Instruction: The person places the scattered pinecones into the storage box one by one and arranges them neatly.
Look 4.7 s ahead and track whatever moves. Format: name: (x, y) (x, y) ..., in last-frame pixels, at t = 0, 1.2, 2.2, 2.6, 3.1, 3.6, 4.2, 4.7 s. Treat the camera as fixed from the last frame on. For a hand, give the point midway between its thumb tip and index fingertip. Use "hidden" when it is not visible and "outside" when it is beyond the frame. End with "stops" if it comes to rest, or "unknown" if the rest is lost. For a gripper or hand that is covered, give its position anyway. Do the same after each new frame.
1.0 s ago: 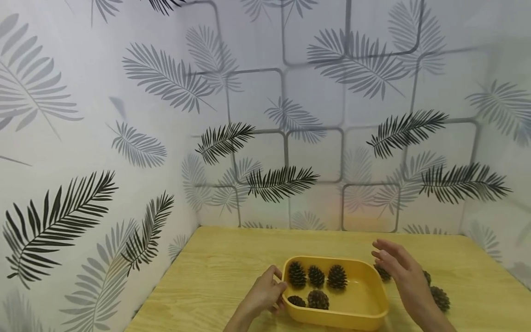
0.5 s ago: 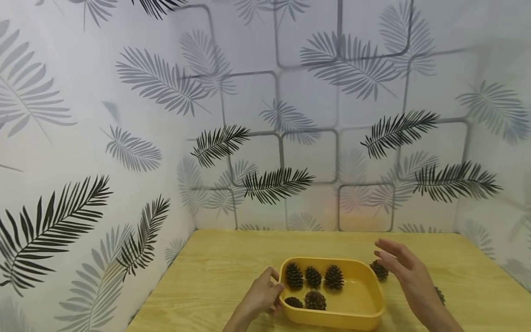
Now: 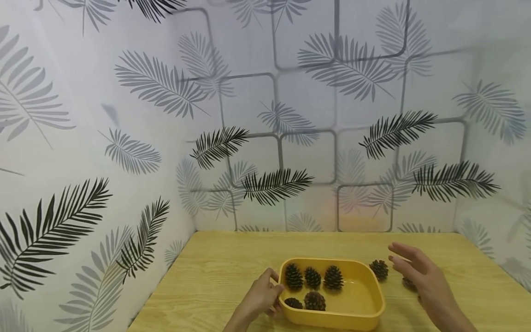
right hand: (383, 245) (415, 250) (422, 254) (424, 256) (421, 263) (420, 266) (415, 273) (413, 277)

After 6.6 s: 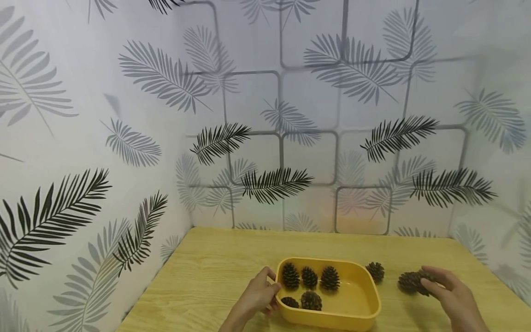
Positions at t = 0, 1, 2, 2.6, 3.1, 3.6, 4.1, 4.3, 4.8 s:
dark brown pinecone: (424, 283) (417, 280) (401, 281) (391, 279) (380, 275) (372, 272) (366, 273) (363, 274) (358, 274)
right hand: (408, 259) (399, 255) (389, 259) (379, 258) (370, 256) (362, 255) (356, 256) (354, 257) (349, 258)

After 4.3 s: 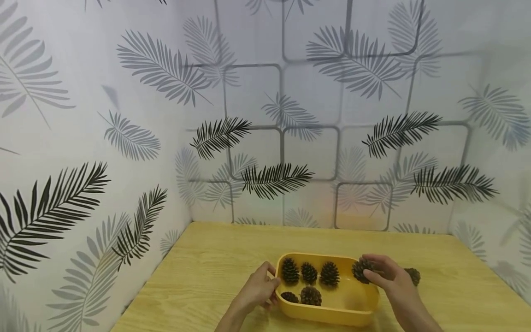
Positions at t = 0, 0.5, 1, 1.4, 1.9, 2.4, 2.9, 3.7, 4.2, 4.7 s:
dark brown pinecone: (363, 270) (358, 271) (350, 273) (348, 275) (341, 277) (338, 284) (337, 288) (338, 296) (339, 297) (340, 300)
right hand: (354, 254) (350, 255) (342, 258) (340, 260) (335, 262) (332, 268) (330, 273) (326, 282) (326, 285) (328, 275)

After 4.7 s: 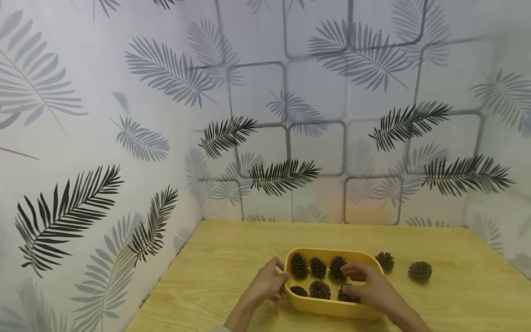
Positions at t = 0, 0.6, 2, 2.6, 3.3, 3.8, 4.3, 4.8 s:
right hand: (336, 270) (348, 252) (407, 239) (426, 237) (427, 241) (424, 241) (421, 245) (415, 246)

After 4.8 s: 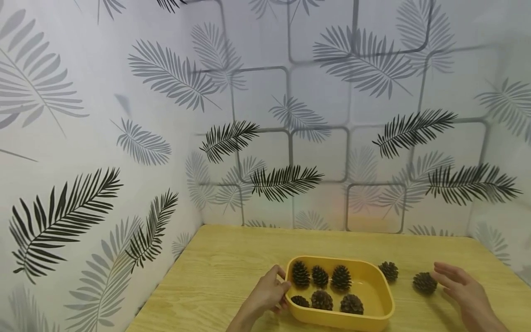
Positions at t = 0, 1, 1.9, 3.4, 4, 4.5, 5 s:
dark brown pinecone: (425, 283) (425, 283) (424, 283) (428, 279) (423, 273) (418, 268) (411, 264)
right hand: (420, 256) (414, 261) (406, 267) (409, 260) unknown

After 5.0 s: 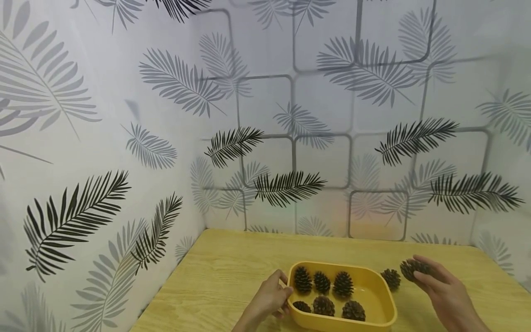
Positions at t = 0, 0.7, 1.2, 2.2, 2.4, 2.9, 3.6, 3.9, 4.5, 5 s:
dark brown pinecone: (413, 270) (394, 271) (387, 268) (372, 271) (371, 272) (370, 276) (367, 281) (363, 284) (363, 289) (364, 289)
right hand: (404, 255) (384, 253) (378, 251) (360, 252) (360, 256) (355, 263) (352, 270) stops

